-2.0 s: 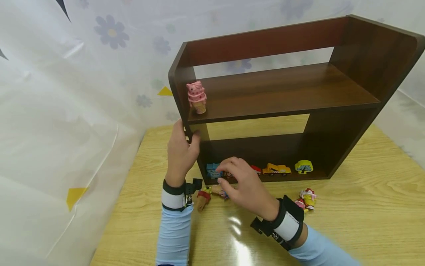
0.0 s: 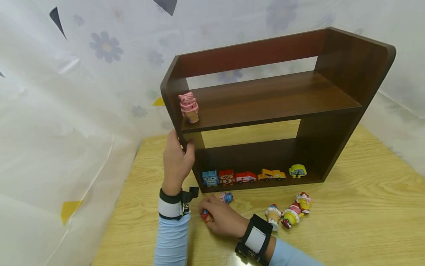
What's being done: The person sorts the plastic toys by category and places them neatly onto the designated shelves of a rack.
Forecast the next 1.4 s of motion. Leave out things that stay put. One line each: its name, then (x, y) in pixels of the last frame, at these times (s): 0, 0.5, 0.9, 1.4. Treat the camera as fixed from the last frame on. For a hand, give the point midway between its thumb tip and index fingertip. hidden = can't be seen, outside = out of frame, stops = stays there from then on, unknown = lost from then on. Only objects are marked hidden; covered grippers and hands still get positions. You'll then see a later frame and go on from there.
green alien ice cream toy: (207, 215) (213, 201) (224, 181) (226, 156)
right hand: (205, 217) (210, 200) (221, 184) (224, 160)

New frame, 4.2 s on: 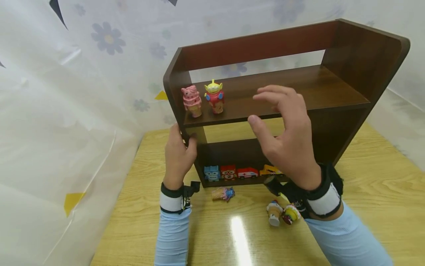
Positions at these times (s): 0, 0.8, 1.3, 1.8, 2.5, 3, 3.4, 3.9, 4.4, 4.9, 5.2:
blue Stitch ice cream toy: (224, 194) (224, 194) (222, 196) (218, 201) (220, 199) (221, 199) (222, 199) (224, 189) (246, 135) (248, 90) (242, 90)
right hand: (254, 109) (213, 191) (222, 191) (221, 201) (218, 200) (219, 197) (220, 197) (221, 187) (244, 135) (248, 84) (243, 86)

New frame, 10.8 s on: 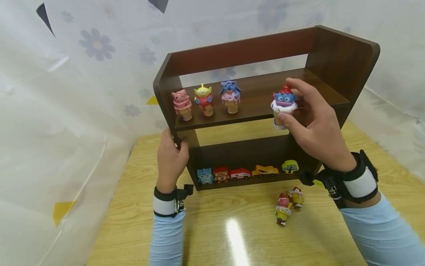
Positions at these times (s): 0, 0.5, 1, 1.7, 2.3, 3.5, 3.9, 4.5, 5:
blue monster ice cream toy with white cream: (284, 107) (267, 84) (257, 91) stops
pink bear sundae toy: (283, 209) (283, 209) (283, 209) (283, 209) (283, 209) (283, 209) (282, 205) (278, 200) (284, 193)
right hand: (284, 102) (268, 77) (260, 82) (258, 85) (269, 84) (283, 194) (279, 205) (270, 199) (280, 193)

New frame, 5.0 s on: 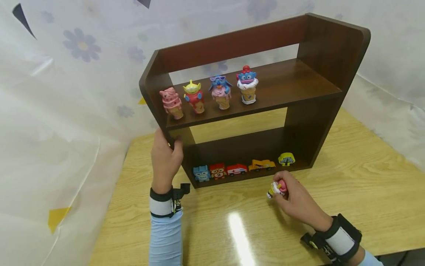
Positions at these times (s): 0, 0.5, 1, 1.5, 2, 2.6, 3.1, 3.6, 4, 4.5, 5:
pink bear sundae toy: (278, 189) (291, 176) (314, 139) (300, 75) (286, 69) (279, 79) stops
right hand: (277, 188) (290, 169) (313, 132) (301, 71) (284, 63) (277, 74) (278, 72) (315, 76) (297, 141) (292, 177) (297, 181)

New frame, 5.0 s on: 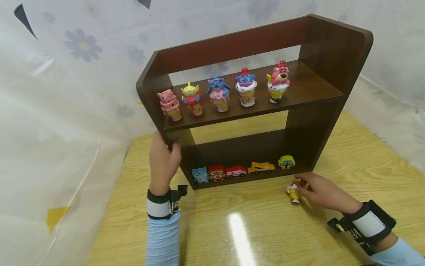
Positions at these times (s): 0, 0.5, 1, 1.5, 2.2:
strawberry-topped yellow sundae toy: (293, 192) (291, 195) (290, 194) (297, 170) (322, 100)
right hand: (296, 184) (289, 192) (286, 194) (294, 171) (324, 100)

